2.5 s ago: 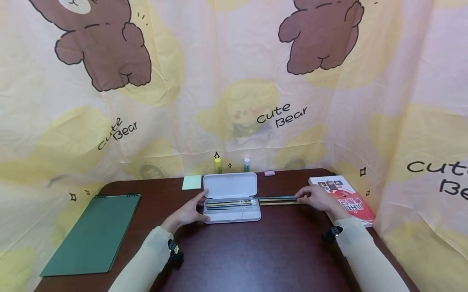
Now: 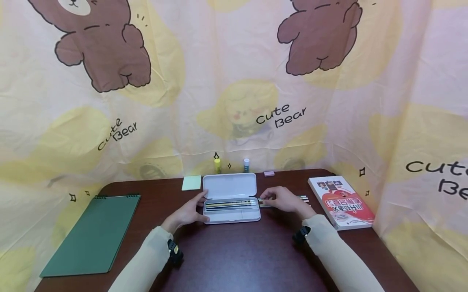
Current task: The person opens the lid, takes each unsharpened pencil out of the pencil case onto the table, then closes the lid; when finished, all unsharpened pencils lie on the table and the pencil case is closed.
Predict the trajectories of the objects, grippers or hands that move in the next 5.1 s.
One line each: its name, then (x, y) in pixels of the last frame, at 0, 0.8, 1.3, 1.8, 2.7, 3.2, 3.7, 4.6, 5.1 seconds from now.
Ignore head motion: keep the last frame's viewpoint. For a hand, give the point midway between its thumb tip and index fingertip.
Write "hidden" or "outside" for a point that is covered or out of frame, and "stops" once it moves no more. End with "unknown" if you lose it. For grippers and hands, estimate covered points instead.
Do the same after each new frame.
blue and black pencil: hidden (229, 207) (229, 207) (229, 207) (231, 204) (244, 203) (263, 202) (282, 203) (284, 208)
right hand: (266, 202) (253, 209) (253, 210) (253, 210) (257, 206) (270, 202) (288, 200) (307, 203) (306, 208)

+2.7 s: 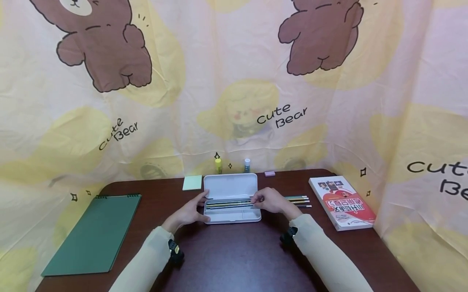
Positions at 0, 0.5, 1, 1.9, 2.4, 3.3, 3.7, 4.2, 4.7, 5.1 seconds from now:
blue and black pencil: (232, 204) (244, 203) (264, 202) (283, 203) (285, 208) stops
right hand: (257, 206) (270, 202) (289, 201) (308, 203) (307, 208) (297, 200) (283, 199) (265, 201) (253, 205) (253, 209)

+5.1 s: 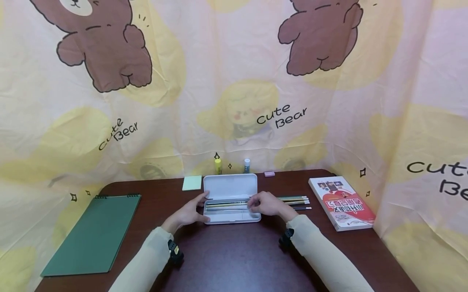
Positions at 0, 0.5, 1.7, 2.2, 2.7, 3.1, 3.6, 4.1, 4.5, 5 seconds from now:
gray and black striped pencil: (230, 208) (229, 208) (231, 209) (244, 205) (265, 204) (281, 204) (284, 209) stops
right hand: (253, 209) (254, 211) (256, 207) (269, 204) (289, 202) (304, 204) (307, 209) (306, 209) (301, 204) (282, 200)

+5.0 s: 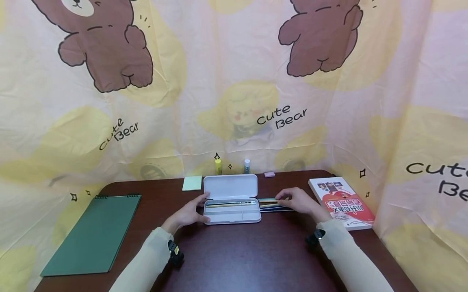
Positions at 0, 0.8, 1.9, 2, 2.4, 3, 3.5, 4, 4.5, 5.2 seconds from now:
pale yellow pencil: (229, 205) (229, 205) (230, 211) (230, 212) (230, 211) (230, 211) (235, 209) (250, 205) (267, 203) (284, 208)
right hand: (282, 201) (258, 204) (253, 211) (253, 212) (254, 212) (253, 211) (259, 208) (274, 204) (291, 202) (310, 209)

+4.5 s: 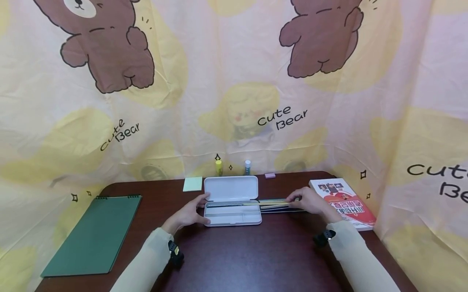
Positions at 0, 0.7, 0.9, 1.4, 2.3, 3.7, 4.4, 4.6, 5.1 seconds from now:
pale yellow pencil: (268, 204) (285, 209) stops
right hand: (292, 203) (311, 210) (312, 212) (309, 211) (297, 204) (254, 209) (254, 214) stops

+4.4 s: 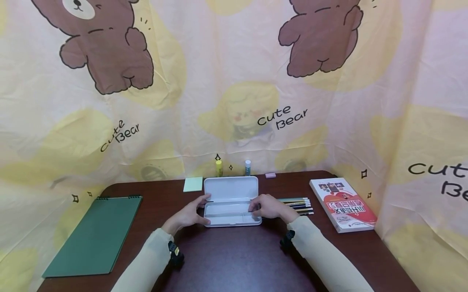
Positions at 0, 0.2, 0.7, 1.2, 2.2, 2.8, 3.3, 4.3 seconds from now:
dark teal pencil: (230, 213) (231, 212) (230, 212) (232, 211) (264, 203) (279, 200) (283, 204) (283, 206)
right hand: (255, 214) (255, 214) (254, 214) (254, 212) (289, 202) (304, 201) (307, 205) (305, 205)

